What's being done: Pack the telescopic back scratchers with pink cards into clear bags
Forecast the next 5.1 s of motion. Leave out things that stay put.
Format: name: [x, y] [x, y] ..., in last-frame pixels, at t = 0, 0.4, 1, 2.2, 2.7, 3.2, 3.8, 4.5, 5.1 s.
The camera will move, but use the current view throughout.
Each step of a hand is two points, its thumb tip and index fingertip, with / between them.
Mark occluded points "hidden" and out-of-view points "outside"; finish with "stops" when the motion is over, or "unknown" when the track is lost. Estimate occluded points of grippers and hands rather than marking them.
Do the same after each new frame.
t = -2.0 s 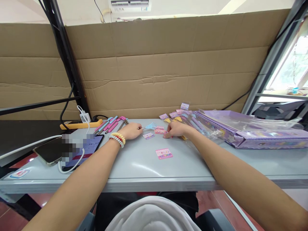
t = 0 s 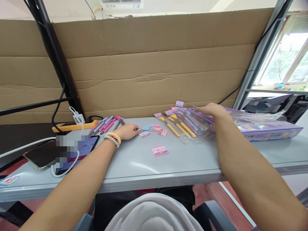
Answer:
blue telescopic back scratcher: [141, 129] [141, 129] [141, 129] [140, 118] [135, 111] [140, 118] [136, 117] [130, 114] [127, 113]
clear plastic bag: [212, 117] [224, 117] hidden [158, 126] [158, 102] [162, 111] [158, 109] [153, 113] [152, 111]
left hand: [140, 132]/[138, 133] [140, 132]/[139, 133] [140, 131]/[139, 132] [145, 126]/[139, 125] [141, 119]/[135, 118] [142, 126]/[137, 124] [131, 125]/[134, 126] [129, 121]/[129, 121] [128, 118]/[127, 120]
right hand: [193, 112]/[202, 113] [213, 105]/[225, 111] unknown

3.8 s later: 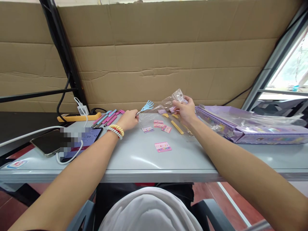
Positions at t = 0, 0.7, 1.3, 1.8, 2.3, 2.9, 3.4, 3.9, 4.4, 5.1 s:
blue telescopic back scratcher: [140, 112] [134, 108] [131, 107] [131, 104] [131, 107] [128, 153] [37, 157] [41, 187] [153, 113] [143, 104]
clear plastic bag: [163, 105] [157, 108] [157, 106] [151, 98] [152, 107] [145, 119] [144, 119] [144, 120] [155, 120] [147, 110]
left hand: [135, 119]/[137, 120] [132, 115]/[133, 115] [131, 112]/[131, 114] [131, 108]/[131, 111] [133, 109]/[131, 114] [126, 155]/[117, 166] [40, 161]/[26, 172] [52, 176]/[44, 187] [152, 117]/[148, 126] [149, 113]/[142, 113]
right hand: [173, 102]/[182, 97] [164, 110]/[169, 111] [166, 107]/[178, 110] [165, 113]/[169, 115] [168, 112]/[170, 112] [157, 123]/[162, 124] [156, 125]/[161, 125] [156, 125]/[161, 125] [158, 123]/[164, 123] [154, 129]/[155, 116]

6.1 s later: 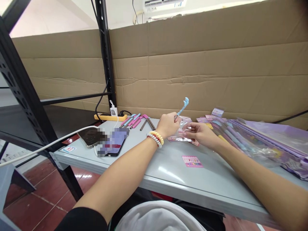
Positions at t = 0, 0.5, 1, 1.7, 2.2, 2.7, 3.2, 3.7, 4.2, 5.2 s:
blue telescopic back scratcher: [179, 114] [180, 114] [183, 115] [182, 113] [182, 115] [181, 116] [182, 118] [181, 119] [183, 121] [183, 124]
clear plastic bag: [182, 128] [184, 125] [186, 125] [186, 121] [187, 123] [189, 122] [191, 124] [195, 118] [192, 120] [212, 117]
left hand: [179, 119]/[175, 124] [182, 119]/[176, 124] [184, 122]/[179, 125] [179, 121]/[177, 123] [183, 121]/[178, 124] [178, 123]/[177, 125] [180, 124]/[178, 127] [180, 125]/[177, 128] [179, 129]/[177, 129] [179, 135]/[176, 129]
right hand: [181, 135]/[183, 132] [183, 127]/[190, 134] [189, 120]/[193, 133] [182, 130]/[189, 135] [184, 126]/[193, 137] [183, 133]/[188, 131] [182, 132]/[185, 130] [189, 122]/[192, 122] [192, 119]/[197, 116] [216, 111]/[217, 103]

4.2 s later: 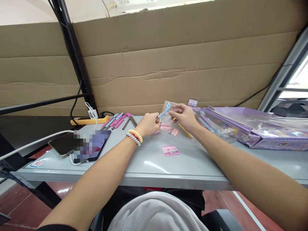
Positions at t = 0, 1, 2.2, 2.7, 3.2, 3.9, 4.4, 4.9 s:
blue telescopic back scratcher: [161, 115] [160, 118] [136, 101] [137, 101] [138, 103] [153, 114] [160, 118] [163, 124]
clear plastic bag: [168, 113] [184, 108] [166, 113] [161, 116] [156, 104] [181, 104] [179, 105] [183, 101]
left hand: [158, 123]/[156, 124] [157, 129]/[154, 124] [136, 105]/[137, 108] [137, 104]/[138, 108] [138, 107]/[139, 111] [156, 115]/[151, 121] [165, 119]/[163, 124] [166, 124]/[162, 128]
right hand: [168, 112]/[173, 109] [186, 102]/[188, 95] [185, 113]/[187, 101] [173, 128]/[167, 119] [169, 121]/[172, 124] [174, 108]/[176, 108] [174, 105]/[175, 108] [180, 101]/[177, 102]

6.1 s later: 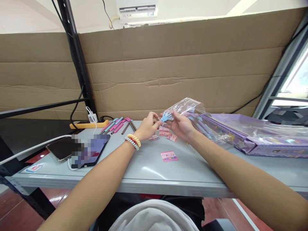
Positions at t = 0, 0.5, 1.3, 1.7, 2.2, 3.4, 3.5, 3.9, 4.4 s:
blue telescopic back scratcher: [161, 120] [166, 119] [168, 118] [169, 117] [169, 118] [171, 117] [171, 117] [171, 117] [181, 113]
clear plastic bag: [182, 108] [187, 106] [182, 109] [185, 107] [185, 110] [192, 101] [192, 102] [192, 105] [194, 108]
left hand: [162, 122]/[159, 119] [164, 126]/[159, 128] [159, 129]/[159, 125] [161, 124]/[158, 126] [164, 123]/[157, 123] [165, 125]/[159, 128] [165, 124]/[159, 127] [156, 112]/[154, 122] [161, 120]/[163, 118]
right hand: [172, 110]/[167, 114] [179, 104]/[176, 109] [166, 114]/[164, 118] [166, 116]/[163, 119] [168, 114]/[165, 118] [162, 119]/[163, 124] [163, 119]/[162, 124] [163, 120]/[162, 122] [171, 112]/[170, 117]

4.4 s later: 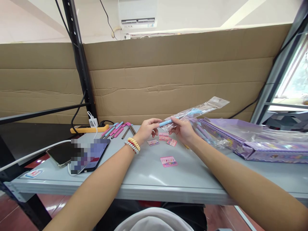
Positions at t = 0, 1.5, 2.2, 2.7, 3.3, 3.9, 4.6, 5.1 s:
clear plastic bag: [193, 114] [189, 109] [186, 113] [184, 115] [184, 116] [182, 115] stops
left hand: [160, 125]/[163, 123] [166, 134]/[165, 136] [167, 132]/[160, 135] [166, 137]/[165, 136] [163, 134]/[164, 134] [166, 138]/[167, 135] [168, 136]/[164, 140] [170, 142]/[169, 142]
right hand: [170, 117]/[170, 122] [164, 124]/[164, 130] [168, 119]/[168, 127] [170, 117]/[171, 123] [169, 118]/[172, 124] [168, 119]/[170, 125] stops

